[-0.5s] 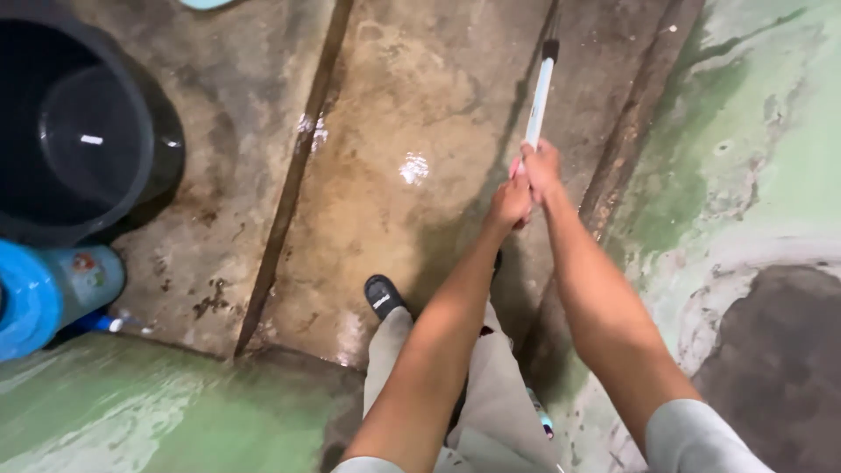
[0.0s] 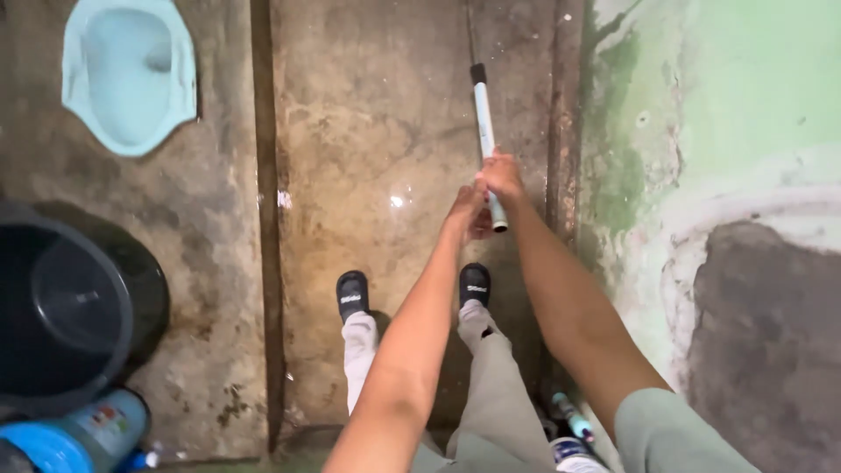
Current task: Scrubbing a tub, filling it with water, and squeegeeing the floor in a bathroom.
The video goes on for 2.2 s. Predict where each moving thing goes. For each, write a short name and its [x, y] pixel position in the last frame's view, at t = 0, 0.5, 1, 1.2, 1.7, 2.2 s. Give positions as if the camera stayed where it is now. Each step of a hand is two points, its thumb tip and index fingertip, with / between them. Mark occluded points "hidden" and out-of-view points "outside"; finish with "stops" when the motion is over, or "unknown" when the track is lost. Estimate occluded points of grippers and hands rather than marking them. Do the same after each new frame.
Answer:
floor squeegee with white handle: [480, 84] [511, 239] [471, 189] [493, 190] [507, 177] [468, 173]
left hand: [489, 186]/[499, 212] [478, 309]/[458, 345] [429, 253]/[416, 258] [448, 245]/[440, 252] [456, 215]/[446, 219] [394, 234]/[412, 206]
right hand: [495, 170]/[495, 173] [475, 308]/[473, 307] [413, 276]/[420, 267] [433, 276]/[454, 266] [431, 267]/[438, 255] [366, 264]/[369, 254]

